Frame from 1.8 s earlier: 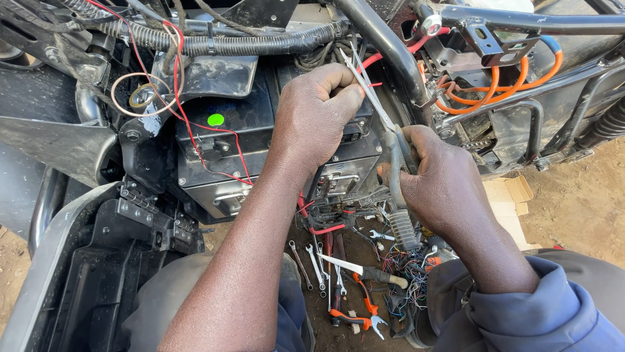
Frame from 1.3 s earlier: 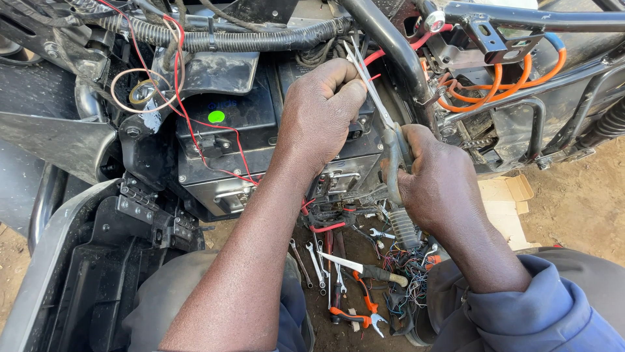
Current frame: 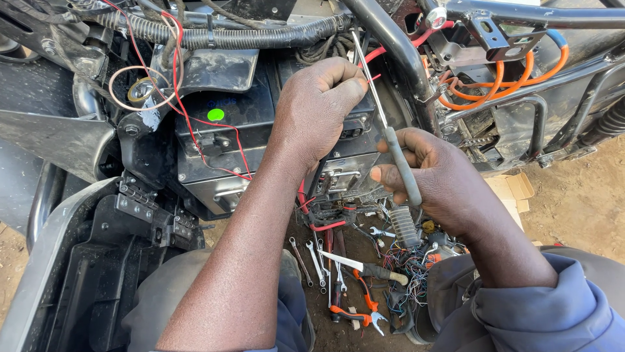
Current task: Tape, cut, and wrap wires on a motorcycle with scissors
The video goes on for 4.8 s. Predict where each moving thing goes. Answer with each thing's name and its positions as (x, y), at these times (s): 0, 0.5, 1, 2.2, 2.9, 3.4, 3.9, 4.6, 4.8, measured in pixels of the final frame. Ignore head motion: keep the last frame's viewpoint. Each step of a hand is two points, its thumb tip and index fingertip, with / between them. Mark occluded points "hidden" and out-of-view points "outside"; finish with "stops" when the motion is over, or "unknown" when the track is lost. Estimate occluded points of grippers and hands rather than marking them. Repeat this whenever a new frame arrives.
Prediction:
grey-handled scissors: (387, 129) (386, 126) (401, 121) (275, 169) (239, 81) (225, 85) (212, 90) stops
thin red wire with white connector: (373, 78) (351, 87) (344, 78) (320, 122) stops
left hand: (360, 83)/(359, 98) (382, 114)/(348, 113) (366, 101)/(351, 103) (255, 11)/outside (297, 105)/(275, 100) (256, 86)/(269, 94) (261, 57)/(251, 65) (287, 93)/(285, 100) (348, 102)/(346, 108)
right hand: (371, 172)/(376, 152) (376, 171)/(377, 159) (382, 168)/(388, 148) (307, 198)/(332, 191) (285, 91)/(279, 91) (279, 90)/(272, 81) (438, 75)/(429, 71) (450, 133)/(439, 130) (427, 134)/(415, 136)

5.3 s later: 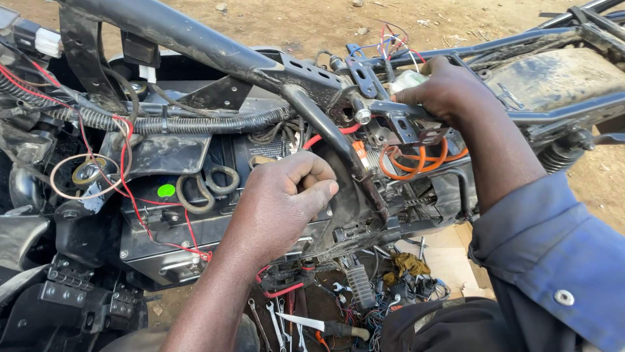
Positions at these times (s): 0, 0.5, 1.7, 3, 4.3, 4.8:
green module in plastic wrap with wires: (410, 84) (383, 151) (231, 212) (229, 209) (238, 227) (246, 252)
left hand: (330, 189)/(327, 195) (328, 187)/(326, 137) (230, 177)/(237, 148) (226, 139)/(231, 125) (215, 127)/(207, 144) (318, 196)/(257, 207)
right hand: (395, 98)/(426, 69) (366, 174)/(402, 117) (277, 238)/(267, 233) (318, 192)/(309, 154) (332, 154)/(324, 152) (316, 160)/(310, 149)

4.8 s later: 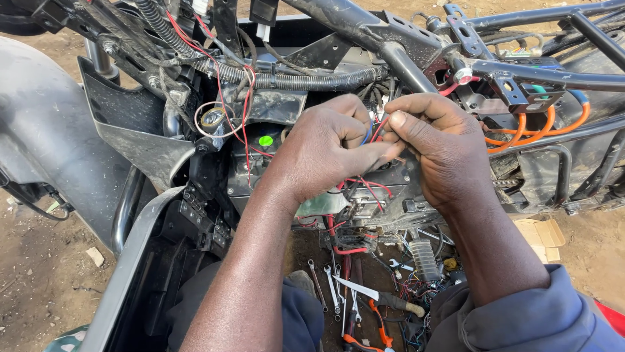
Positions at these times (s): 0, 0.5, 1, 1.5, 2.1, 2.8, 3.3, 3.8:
green module in plastic wrap with wires: (322, 198) (330, 203) (329, 208) (335, 209) stops
thin red wire with white connector: (379, 186) (379, 186) hidden hidden (380, 121) stops
left hand: (397, 152)/(336, 157) (365, 138)/(343, 37) (393, 136)/(389, 131) (385, 123)/(383, 124) (368, 120)/(377, 114) (381, 127)/(385, 117) (379, 131)/(386, 131) (381, 142)/(377, 145)
right hand: (395, 119)/(390, 108) (384, 124)/(392, 112) (391, 118)/(391, 113) (407, 109)/(395, 111) (386, 130)/(396, 111) (387, 129)/(393, 114) (386, 135)/(391, 116) (415, 127)/(374, 127)

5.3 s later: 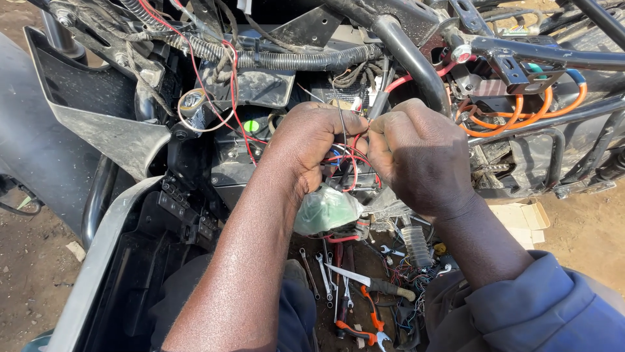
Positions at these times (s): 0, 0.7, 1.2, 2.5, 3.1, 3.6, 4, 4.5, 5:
left hand: (364, 125)/(360, 132) (361, 134)/(349, 138) (362, 133)/(348, 136) (355, 142)/(354, 143) (360, 137)/(345, 139) (362, 142)/(361, 140) (357, 138)/(346, 139) (357, 135)/(349, 140) (363, 142)/(359, 141)
right hand: (360, 137)/(380, 135) (380, 133)/(379, 136) (376, 149)/(370, 111) (366, 139)/(364, 129) (384, 145)/(368, 115) (376, 143)/(371, 155) (370, 146)/(365, 127) (391, 140)/(372, 125) (374, 138)/(364, 144)

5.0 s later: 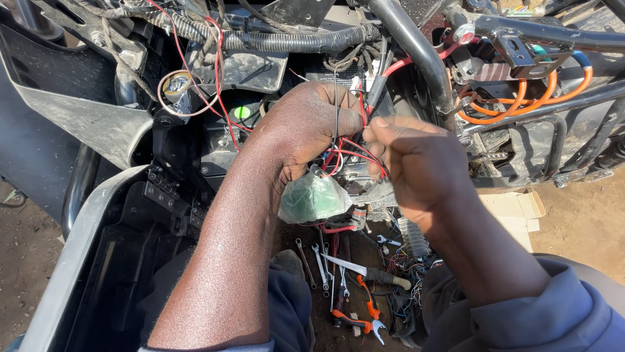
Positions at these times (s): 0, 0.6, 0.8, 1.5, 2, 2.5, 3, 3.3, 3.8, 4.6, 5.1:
grey-handled scissors: hidden hidden hidden hidden hidden (311, 154) (367, 163) (540, 126) (433, 111) (391, 133) (382, 129)
green module in plastic wrap with wires: (313, 198) (310, 197) (305, 192) (289, 184) (277, 179) (280, 180) (282, 177) (280, 177) (291, 181) (298, 180) (302, 182)
thin red wire with white connector: (362, 108) (357, 106) (360, 107) (349, 95) (334, 91) (332, 86) (336, 93) (336, 88) (358, 78) hidden hidden
left hand: (363, 131)/(360, 130) (353, 124)/(351, 128) (346, 114)/(347, 109) (339, 102)/(337, 111) (308, 91)/(314, 79) (312, 79)/(316, 77) (322, 85)/(328, 83) (322, 78)/(324, 76) (355, 89)/(356, 90) (344, 80)/(340, 88) (354, 91)/(336, 102)
right hand: (375, 127)/(365, 134) (368, 126)/(371, 121) (378, 116)/(376, 117) (372, 99)/(360, 122) (319, 153)/(329, 152) (345, 157)/(330, 144) (407, 201)/(400, 177) (537, 193)/(524, 133) (439, 157)/(452, 136) (394, 183)/(402, 133) (382, 171)/(386, 136)

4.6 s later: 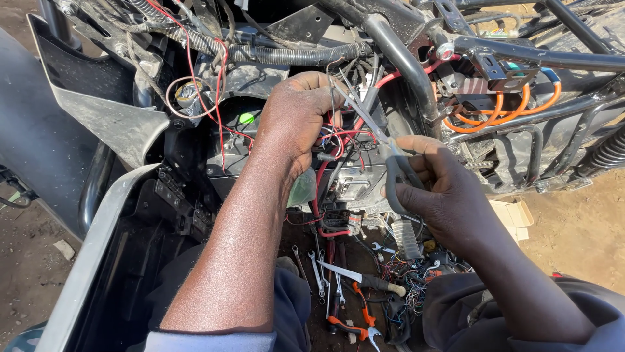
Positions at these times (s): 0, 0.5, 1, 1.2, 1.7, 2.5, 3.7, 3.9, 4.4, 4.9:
grey-handled scissors: (387, 145) (379, 141) (426, 140) (398, 146) (367, 140) (380, 119) (479, 37) stops
green module in plastic wrap with wires: (302, 187) (306, 189) (288, 188) (267, 194) (267, 205) (272, 198) (282, 191) (281, 190) (275, 194) (281, 197)
thin red wire with white connector: hidden hidden (339, 105) (320, 118) (324, 127) (332, 118) (332, 113) (324, 111) (325, 126) (324, 135)
left hand: (345, 97)/(341, 104) (353, 106)/(338, 116) (323, 109)/(329, 99) (296, 141)/(302, 134) (284, 150)/(298, 156) (308, 136)/(313, 135) (316, 119)/(318, 114) (315, 129)/(318, 111) (316, 139)/(318, 123) (320, 135)/(321, 133)
right hand: (390, 190)/(397, 144) (379, 179)/(382, 147) (430, 180)/(443, 152) (412, 174)/(425, 172) (392, 171)/(395, 167) (407, 164)/(395, 155) (369, 122)/(363, 111) (360, 122)/(358, 110) (338, 127)/(325, 121) (338, 131)/(328, 123)

